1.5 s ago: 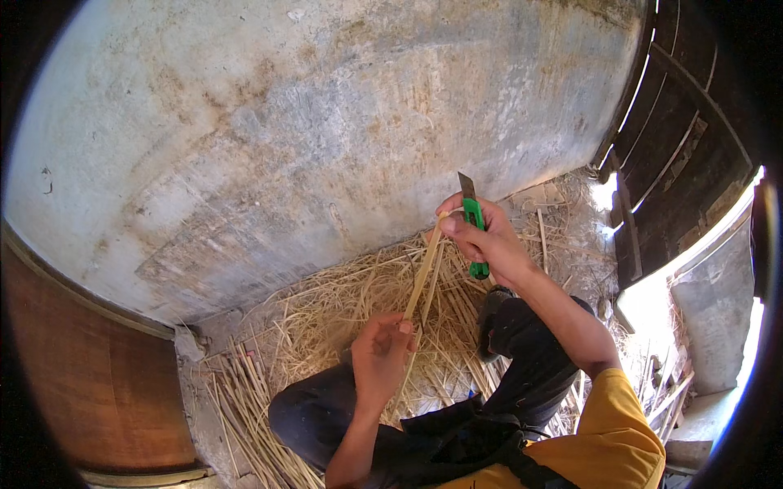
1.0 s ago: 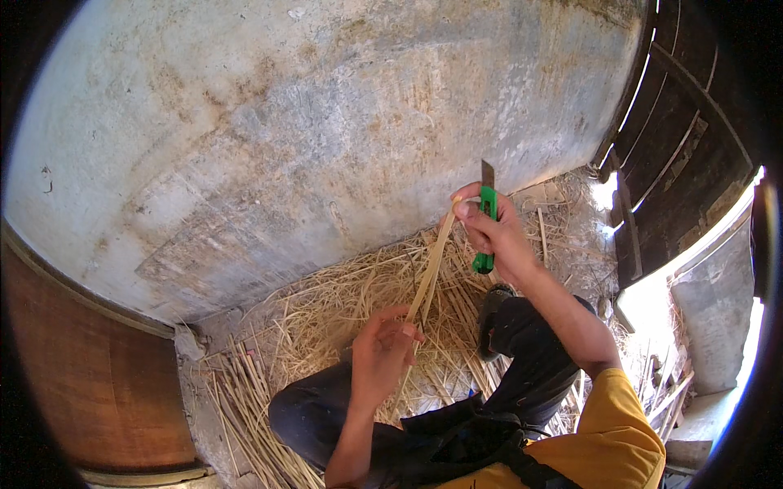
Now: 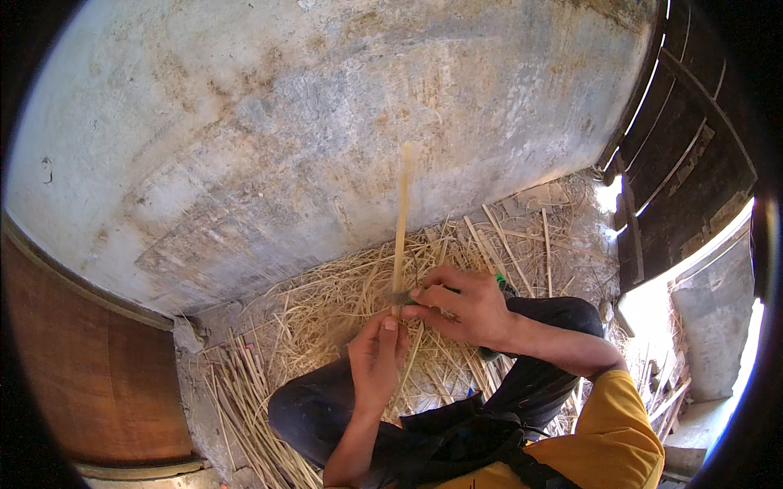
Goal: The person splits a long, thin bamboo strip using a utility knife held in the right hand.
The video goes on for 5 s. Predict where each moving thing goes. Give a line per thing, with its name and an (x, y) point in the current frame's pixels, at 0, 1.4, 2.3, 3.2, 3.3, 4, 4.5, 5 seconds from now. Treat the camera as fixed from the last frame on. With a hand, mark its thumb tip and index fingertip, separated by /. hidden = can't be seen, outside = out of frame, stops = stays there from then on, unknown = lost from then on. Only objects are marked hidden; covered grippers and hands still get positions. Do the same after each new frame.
thin bamboo strip: (400, 244) (417, 249) (423, 275) (397, 263) (396, 263) (395, 263) (394, 265) (441, 281)
green utility knife: (447, 290) (496, 187) (461, 248) (442, 297) (442, 297) (443, 287) (444, 285) (507, 187)
left hand: (393, 320)/(407, 310) (406, 319)/(425, 317) (418, 321)/(413, 309) (394, 320)/(391, 313) (393, 320)/(390, 313) (393, 321)/(389, 318) (390, 317)/(388, 320) (421, 337)/(416, 332)
right hand: (415, 313)/(423, 300) (487, 165)/(485, 163) (425, 263)/(425, 252) (419, 315)/(423, 297) (418, 315)/(422, 299) (417, 306)/(423, 293) (416, 300)/(419, 286) (484, 177)/(490, 178)

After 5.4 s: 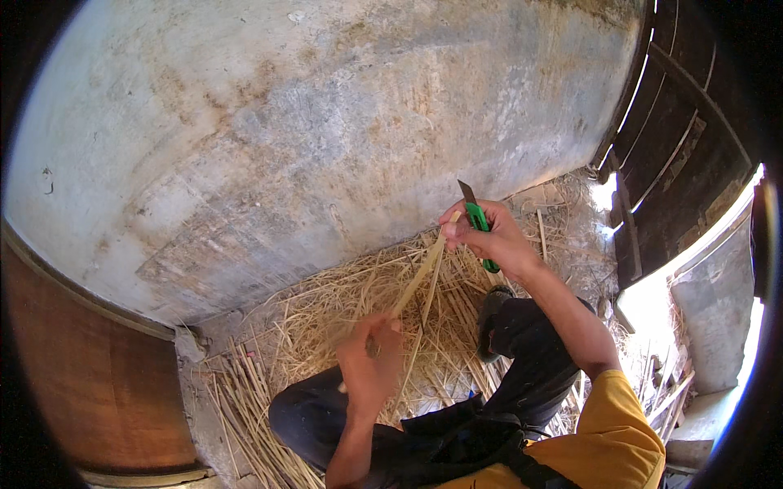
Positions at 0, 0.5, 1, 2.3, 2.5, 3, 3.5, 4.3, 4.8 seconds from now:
thin bamboo strip: (406, 296) (331, 275) (320, 248) (299, 248) (302, 249) (332, 242) (393, 241) (380, 223) (388, 226)
green utility knife: (478, 224) (433, 299) (422, 309) (422, 312) (423, 310) (441, 274) (448, 272) (425, 300) (430, 298)
left hand: (404, 330)/(394, 320) (385, 317)/(380, 302) (365, 318)/(363, 313) (369, 318)/(361, 314) (370, 317)/(363, 312) (377, 321)/(369, 311) (408, 321)/(415, 318) (391, 322)/(401, 326) (387, 325)/(390, 320)
right hand: (447, 231)/(442, 223) (407, 314)/(409, 304) (396, 346)/(397, 329) (401, 332)/(392, 306) (401, 330)/(393, 302) (417, 292)/(410, 257) (412, 301)/(403, 270) (411, 319)/(405, 294) (408, 318)/(407, 298)

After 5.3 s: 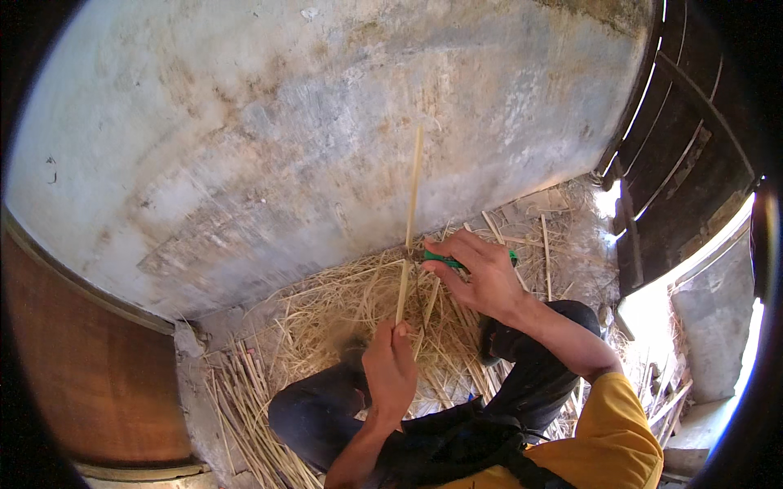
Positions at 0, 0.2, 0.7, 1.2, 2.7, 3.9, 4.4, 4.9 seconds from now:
thin bamboo strip: (410, 235) (416, 238) (427, 238) (403, 228) (422, 242) (396, 226) (400, 233) (409, 236)
green utility knife: (454, 260) (462, 243) (510, 187) (443, 287) (464, 240) (437, 300) (442, 281) (452, 246)
right hand: (433, 265)/(432, 245) (441, 245)/(442, 228) (504, 160)/(496, 157) (427, 297)/(431, 280) (447, 239)/(450, 234) (415, 320)/(421, 301) (420, 291)/(425, 274) (429, 252)/(439, 240)

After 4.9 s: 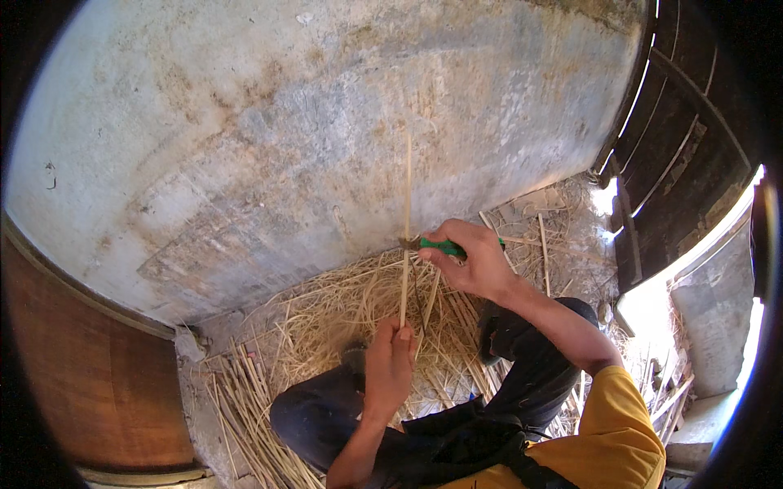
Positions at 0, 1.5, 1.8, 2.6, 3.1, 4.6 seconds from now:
thin bamboo strip: (406, 238) (387, 233) (394, 229) (388, 228) (392, 232) (435, 252)
green utility knife: (449, 247) (465, 214) (437, 281) (433, 289) (436, 279) (475, 223)
left hand: (405, 328)/(410, 334) (383, 316)/(396, 322) (388, 317)/(405, 323) (397, 322)/(408, 325) (395, 321)/(406, 330) (421, 326)/(417, 323)
right hand: (426, 254)/(435, 241) (458, 224)/(464, 201) (423, 293)/(426, 272) (416, 315)/(423, 301) (415, 301)/(424, 290) (445, 226)/(440, 217)

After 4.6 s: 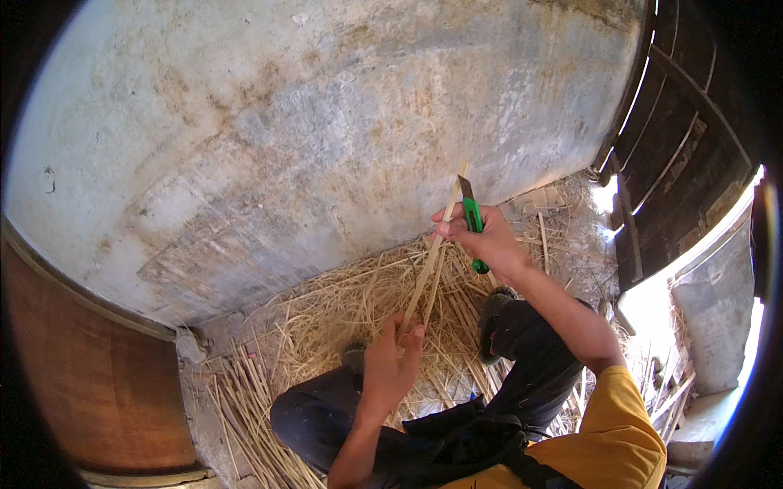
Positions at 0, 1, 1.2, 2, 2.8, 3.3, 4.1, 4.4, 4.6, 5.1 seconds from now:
thin bamboo strip: (433, 253) (429, 254) (427, 254) (427, 259) (393, 240) (394, 243) (415, 244) (398, 244) (396, 244) (411, 251)
green utility knife: (473, 224) (475, 228) (474, 228) (467, 229) (432, 292) (436, 284) (447, 258) (437, 285) (436, 283) (452, 236)
left hand: (420, 327)/(416, 324) (407, 327)/(403, 325) (407, 327)/(400, 325) (409, 325)/(401, 327) (390, 321)/(403, 336) (388, 324)/(397, 341) (405, 325)/(412, 329) (397, 325)/(404, 328) (394, 326)/(402, 329) (402, 331)/(405, 336)
right hand: (443, 227)/(438, 218) (444, 234)/(440, 234) (445, 231)/(441, 234) (445, 236)/(447, 238) (415, 311)/(412, 287) (416, 302)/(415, 280) (432, 269)/(437, 252) (421, 300)/(423, 280) (418, 300)/(421, 279) (436, 246)/(443, 235)

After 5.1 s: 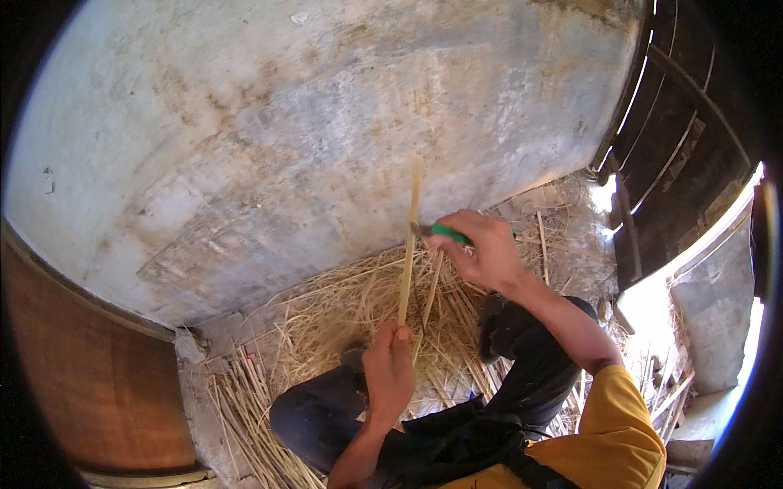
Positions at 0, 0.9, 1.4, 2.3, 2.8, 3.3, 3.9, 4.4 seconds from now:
thin bamboo strip: (410, 251) (442, 261) (383, 250) (385, 247) (402, 243) (385, 241) (381, 244) (389, 246)
green utility knife: (451, 235) (484, 206) (472, 216) (466, 218) (432, 288) (432, 293) (439, 290) (439, 286)
left hand: (401, 330)/(405, 335) (424, 329)/(425, 333) (378, 317)/(391, 320) (376, 317)/(393, 319) (391, 323)/(405, 322) (385, 322)/(402, 319) (390, 323)/(401, 329) (391, 325)/(400, 331)
right hand: (436, 246)/(443, 234) (454, 207)/(451, 201) (468, 225)/(461, 195) (458, 226)/(461, 206) (420, 301)/(423, 281) (416, 314)/(416, 295) (413, 312)/(418, 299) (414, 306)/(421, 295)

